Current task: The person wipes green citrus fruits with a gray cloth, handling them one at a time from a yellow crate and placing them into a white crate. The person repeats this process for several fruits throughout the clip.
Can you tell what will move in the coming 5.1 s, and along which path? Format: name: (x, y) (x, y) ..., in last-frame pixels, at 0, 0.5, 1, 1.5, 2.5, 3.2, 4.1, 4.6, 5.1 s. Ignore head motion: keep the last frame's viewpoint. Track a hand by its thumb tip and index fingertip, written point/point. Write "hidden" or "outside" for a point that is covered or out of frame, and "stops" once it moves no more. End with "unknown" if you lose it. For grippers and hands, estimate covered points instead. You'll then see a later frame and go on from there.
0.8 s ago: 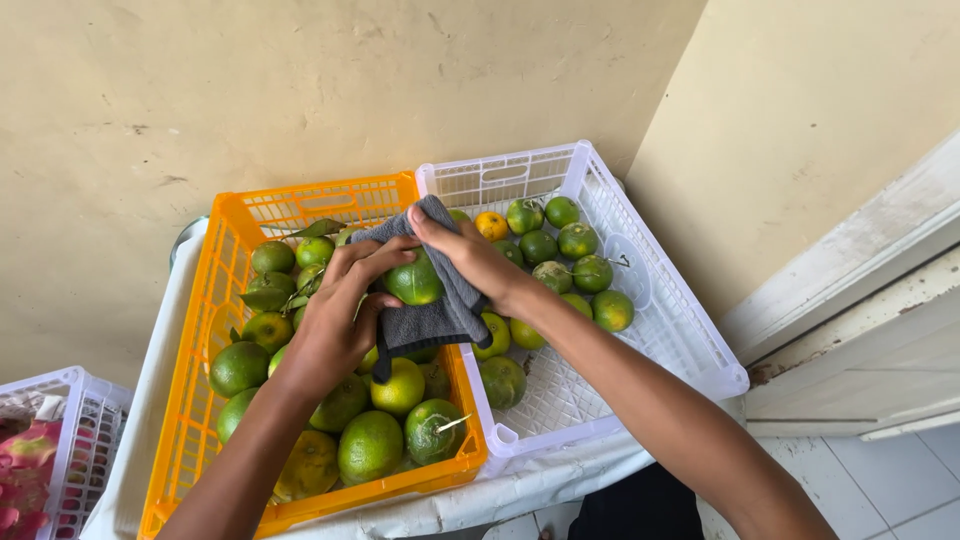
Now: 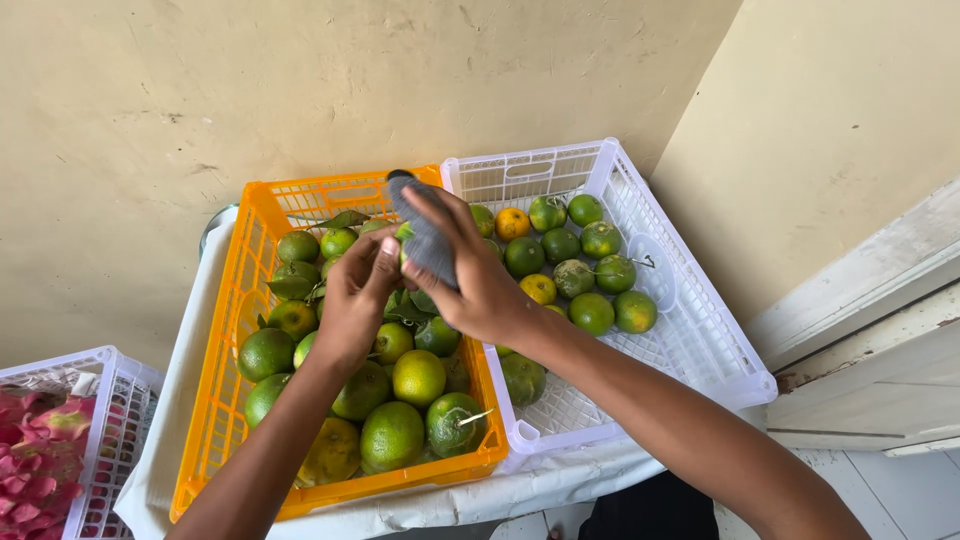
gray cloth: (426, 237) (449, 246) (451, 268) (488, 310) (607, 161) (591, 164) (509, 186) (500, 195) (469, 204)
green citrus fruit: (405, 240) (420, 256) (430, 274) (451, 298) (577, 368) (576, 373) (565, 373) stops
green citrus fruit: (266, 354) (266, 354) (266, 354) (266, 354) (266, 354) (266, 354) (267, 361) (268, 349) (321, 317)
left hand: (393, 250)/(409, 231) (426, 287)/(417, 234) (428, 303)/(424, 270) (462, 318)/(459, 270) (560, 392)/(592, 352) (551, 407)/(586, 342) (305, 388)/(307, 327) (268, 362)/(275, 323) (341, 343)/(324, 282)
right hand: (408, 260)/(404, 184) (416, 214)/(413, 230) (432, 228)/(429, 250) (434, 231)/(473, 281) (693, 149)/(643, 152) (650, 117)/(629, 122) (531, 158)/(557, 136) (511, 169)/(534, 136) (455, 205)/(466, 143)

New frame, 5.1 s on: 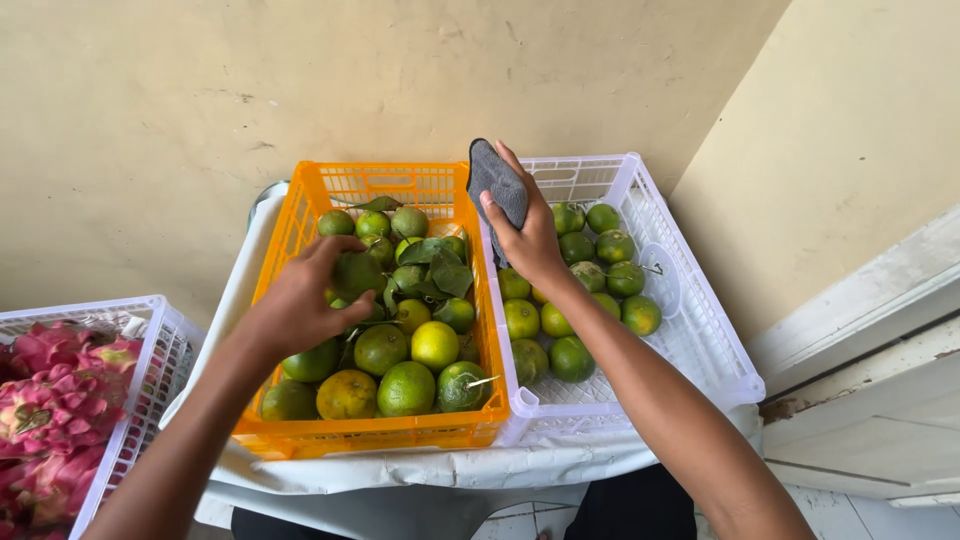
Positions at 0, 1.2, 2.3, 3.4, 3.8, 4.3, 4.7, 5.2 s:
gray cloth: (497, 192) (465, 206) (468, 209) (468, 245) (472, 240) (465, 226) (448, 217) (478, 257)
green citrus fruit: (357, 276) (433, 231) (441, 209) (454, 212) (450, 212) (443, 221) (430, 218) (459, 228)
left hand: (370, 303)/(362, 248) (455, 246)/(439, 220) (440, 220)/(441, 192) (454, 241)/(450, 182) (462, 235)/(437, 178) (458, 251)/(436, 196) (443, 225)/(440, 186) (464, 256)/(451, 194)
right hand: (484, 191)/(501, 138) (453, 218)/(452, 161) (456, 223)/(464, 156) (471, 166)/(474, 199) (469, 176)/(472, 202) (439, 232)/(431, 180) (436, 237)/(420, 188) (450, 177)/(465, 199)

